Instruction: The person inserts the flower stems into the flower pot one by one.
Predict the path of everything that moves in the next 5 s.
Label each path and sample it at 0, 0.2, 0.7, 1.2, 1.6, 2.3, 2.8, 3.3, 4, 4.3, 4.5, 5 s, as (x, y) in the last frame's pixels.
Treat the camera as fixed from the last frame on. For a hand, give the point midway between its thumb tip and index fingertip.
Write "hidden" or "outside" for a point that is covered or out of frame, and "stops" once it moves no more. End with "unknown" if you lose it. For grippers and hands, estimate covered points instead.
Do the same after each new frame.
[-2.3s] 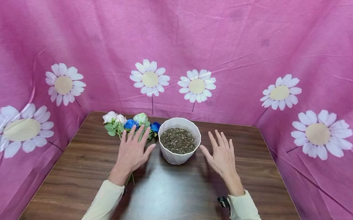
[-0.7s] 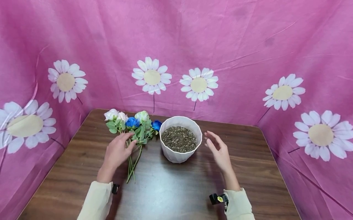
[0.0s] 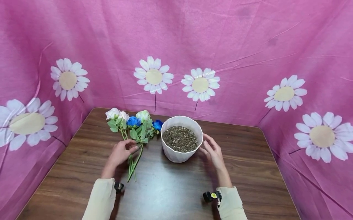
dark blue rose: (151, 133) (151, 133) (150, 134) (150, 135) (150, 137) (141, 128) (134, 118) (131, 116) (134, 109) (132, 106) (130, 103) (134, 99)
left hand: (138, 146) (139, 148) (140, 152) (140, 151) (139, 152) (140, 141) (137, 130) (138, 127) (140, 119) (140, 115) (141, 112) (145, 108)

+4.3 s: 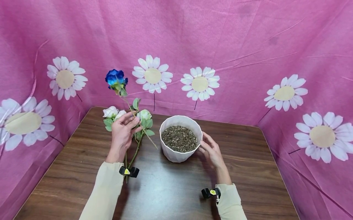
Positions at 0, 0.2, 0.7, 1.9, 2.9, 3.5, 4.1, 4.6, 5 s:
dark blue rose: (130, 106) (128, 103) (132, 99) (153, 100) (156, 105) stops
left hand: (139, 115) (139, 112) (143, 108) (161, 113) (164, 118) (164, 120) (161, 119) (144, 125) (123, 127)

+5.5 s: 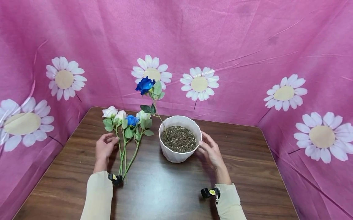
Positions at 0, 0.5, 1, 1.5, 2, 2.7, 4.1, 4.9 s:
white rose: (117, 131) (115, 131) (105, 120) (103, 116) (105, 112) (109, 105) (135, 102) (139, 107)
left hand: (117, 136) (118, 138) (114, 130) (113, 124) (117, 120) (124, 110) (150, 112) (155, 117)

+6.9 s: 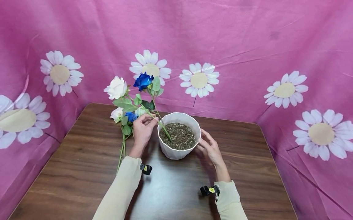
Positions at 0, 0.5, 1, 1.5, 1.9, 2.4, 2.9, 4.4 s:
pale pink rose: (122, 130) (122, 130) (122, 130) (122, 130) (122, 130) (122, 130) (120, 130) (104, 119)
left hand: (159, 118) (157, 117) (141, 117) (124, 120) (121, 128) (123, 136) (126, 139) (113, 122)

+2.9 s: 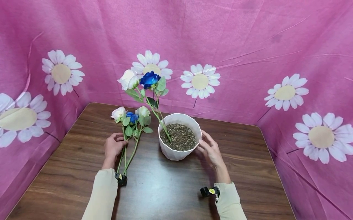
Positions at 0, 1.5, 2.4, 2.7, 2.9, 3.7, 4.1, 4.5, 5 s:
pale pink rose: (123, 130) (110, 118) (110, 116) (111, 112) (113, 108) (129, 98) (135, 92) (143, 83) (167, 87)
left hand: (126, 139) (114, 122) (115, 117) (117, 112) (119, 108) (135, 100) (139, 93) (147, 88) (168, 93)

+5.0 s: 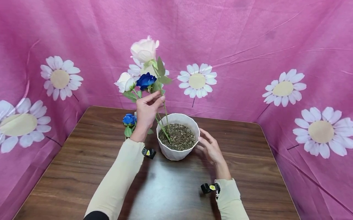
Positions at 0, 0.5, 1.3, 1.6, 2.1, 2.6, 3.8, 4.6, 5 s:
pale pink rose: (160, 87) (174, 93) (180, 95) (179, 98) (180, 99) (181, 99) (178, 96) stops
left hand: (165, 93) (176, 98) (182, 103) (181, 106) (182, 109) (183, 110) (172, 114) (139, 116) (126, 121)

